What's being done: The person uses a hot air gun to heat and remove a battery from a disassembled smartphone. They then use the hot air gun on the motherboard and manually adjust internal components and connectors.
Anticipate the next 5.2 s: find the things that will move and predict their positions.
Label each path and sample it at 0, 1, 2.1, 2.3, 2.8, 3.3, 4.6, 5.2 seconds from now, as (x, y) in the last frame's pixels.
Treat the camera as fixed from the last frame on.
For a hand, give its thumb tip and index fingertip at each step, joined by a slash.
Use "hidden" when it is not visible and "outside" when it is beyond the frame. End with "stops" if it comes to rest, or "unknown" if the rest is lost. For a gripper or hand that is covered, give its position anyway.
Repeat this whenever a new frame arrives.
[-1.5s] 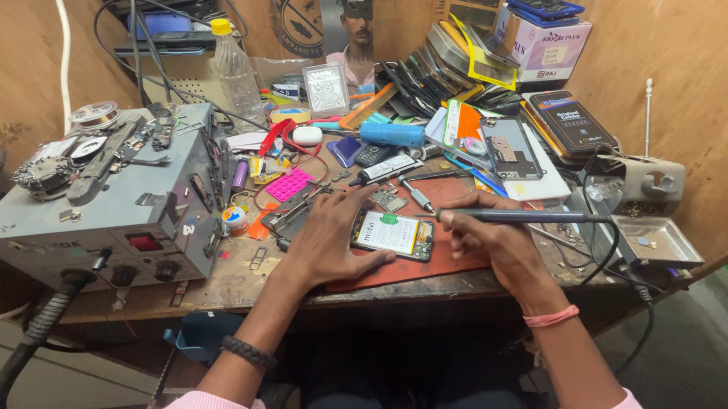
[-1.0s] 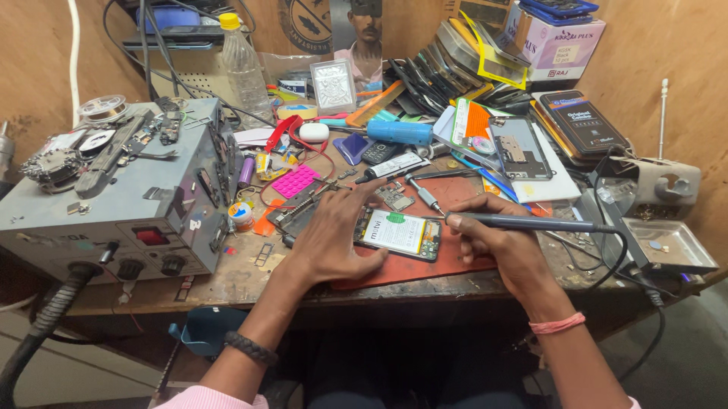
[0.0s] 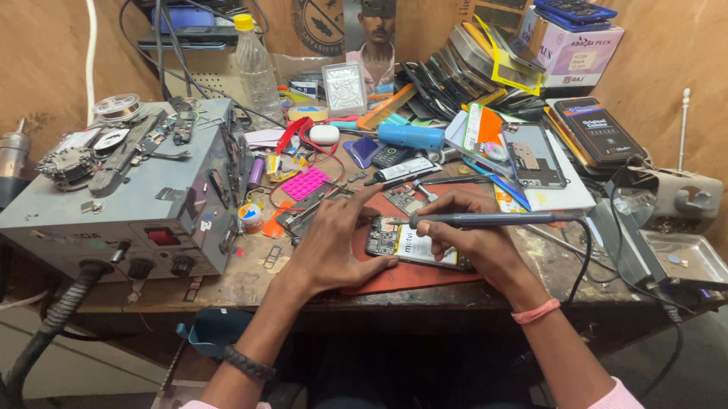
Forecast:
dark blue soldering iron: (480, 219) (470, 224) (471, 226) (471, 226) (470, 226) (471, 228) (473, 227) (697, 181)
left hand: (392, 265)/(377, 185) (377, 261)/(378, 189) stops
right hand: (423, 229)/(420, 218) (417, 236)/(418, 232) (414, 238)/(415, 233) (414, 237)/(414, 231) (414, 237)/(415, 231) (414, 236)/(414, 232) (417, 236)/(419, 231) (709, 197)/(704, 190)

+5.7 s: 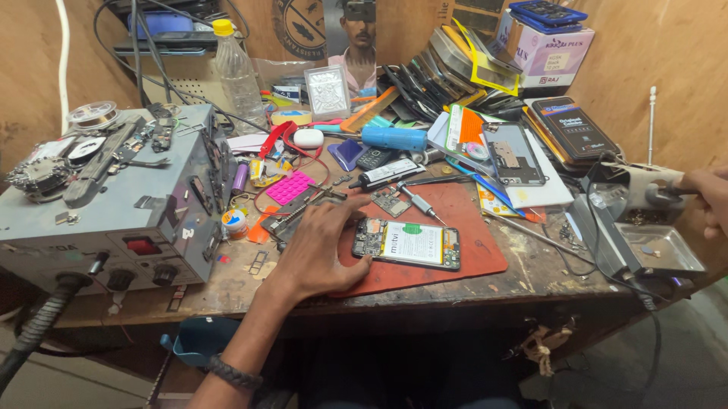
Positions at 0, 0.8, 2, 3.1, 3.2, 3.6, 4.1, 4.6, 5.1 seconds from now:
opened smartphone with white battery: (406, 243) (403, 244) (404, 242) (402, 241) (400, 239) (402, 240) (404, 234) (417, 216) (425, 221)
dark blue soldering iron: (688, 190) (678, 205) stops
left hand: (365, 260)/(364, 196) (369, 263)/(367, 204) (376, 266)/(366, 206) (376, 262)/(365, 212) (371, 260)/(365, 218) (363, 261)/(365, 204) (371, 228)/(357, 205) (364, 214)/(365, 196) (402, 208)/(395, 199)
right hand: (685, 193)/(683, 192) (659, 209)/(698, 199) (391, 251)/(404, 215) (392, 260)/(402, 221) (394, 261)/(402, 218) (399, 268)/(408, 215) (395, 257)/(406, 205) (404, 241)/(420, 193) (415, 230)/(425, 200)

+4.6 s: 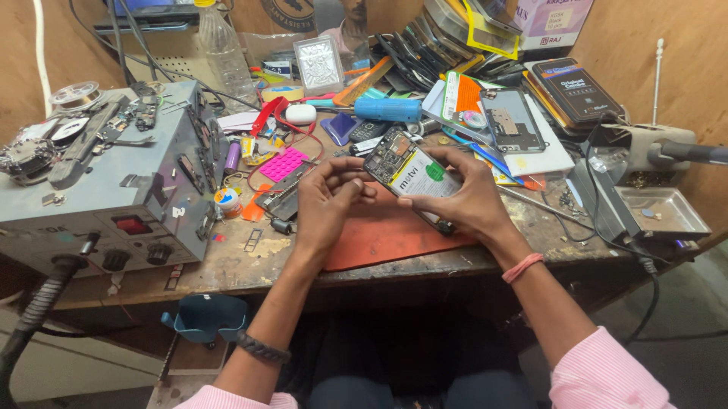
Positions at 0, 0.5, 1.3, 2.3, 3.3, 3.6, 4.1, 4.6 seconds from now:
opened smartphone with white battery: (415, 177) (424, 182) (412, 192) (413, 202) (417, 182) stops
left hand: (360, 178)/(361, 159) (399, 168)/(391, 158) (388, 170)/(394, 152) (383, 183)/(390, 165) (397, 177)/(394, 151) (393, 188)/(392, 153) (395, 169)/(393, 158) (397, 154)/(393, 168)
right hand: (402, 204)/(418, 154) (413, 193)/(423, 162) (426, 201)/(411, 163) (429, 205)/(413, 177) (439, 159)/(422, 164) (444, 157)/(425, 165) (443, 159)/(425, 166) (440, 162)/(422, 167)

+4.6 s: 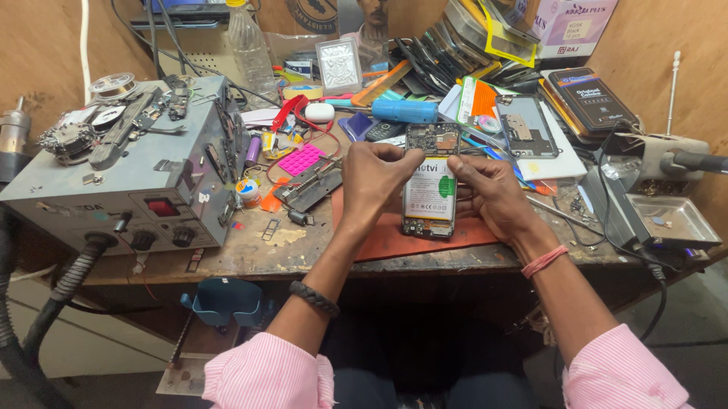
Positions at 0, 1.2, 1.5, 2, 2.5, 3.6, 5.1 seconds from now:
left hand: (415, 152)/(410, 166) (399, 146)/(408, 162) (414, 153)/(406, 154) (406, 154)/(401, 144) (414, 143)/(406, 146) (414, 153)/(408, 148) (417, 158)/(399, 150)
right hand: (457, 162)/(438, 167) (457, 160)/(437, 166) (458, 161)/(437, 166) (458, 160)/(437, 164) (453, 172)/(438, 159) (454, 169)/(437, 161) (443, 182)/(431, 164)

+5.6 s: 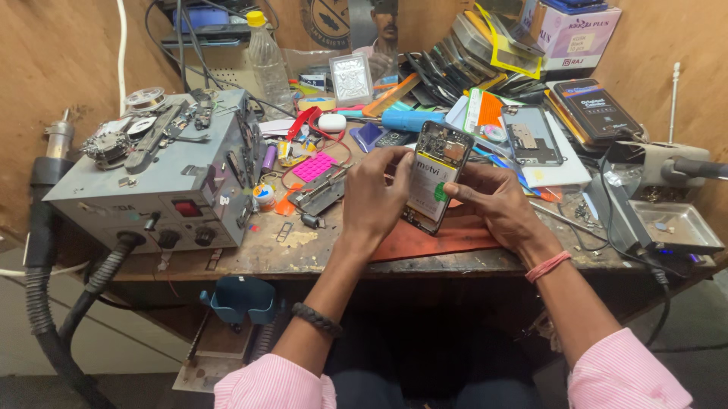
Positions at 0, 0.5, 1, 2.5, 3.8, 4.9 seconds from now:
left hand: (410, 155)/(409, 152) (417, 156)/(409, 161) (418, 163)/(404, 155) (410, 168)/(406, 160) (415, 175)/(408, 173) (419, 184)/(404, 177)

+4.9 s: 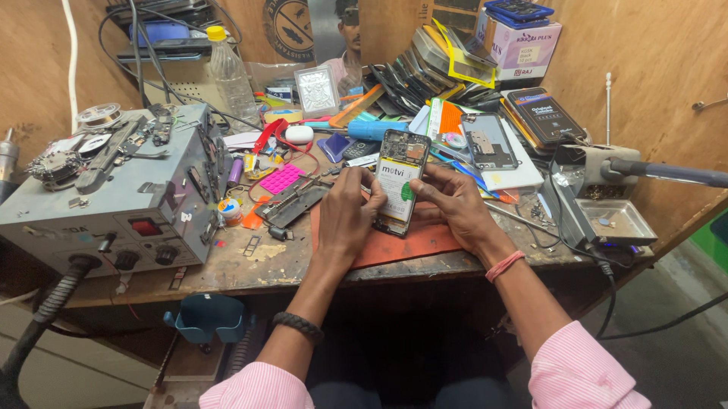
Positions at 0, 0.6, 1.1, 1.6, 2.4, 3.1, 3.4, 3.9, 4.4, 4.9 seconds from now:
opened smartphone with white battery: (398, 183) (400, 184) (401, 182) (401, 180) (398, 179) (397, 179) (398, 180) (414, 175) (401, 182) (404, 187)
left hand: (384, 190)/(369, 185) (379, 188)/(372, 186) (381, 187)/(372, 184) (380, 182)/(373, 180) (367, 182)/(366, 178) (374, 191)/(368, 193) (374, 196)/(366, 194) (383, 185)/(388, 182) (379, 169)/(370, 157) (383, 173)/(379, 169)
right hand: (415, 184)/(404, 168) (414, 186)/(405, 170) (415, 183)/(406, 168) (409, 207)/(404, 168) (406, 205)/(400, 166) (407, 208)/(401, 170) (409, 205)/(403, 168) (457, 129)/(384, 147) (439, 142)/(396, 137) (429, 137)/(398, 143)

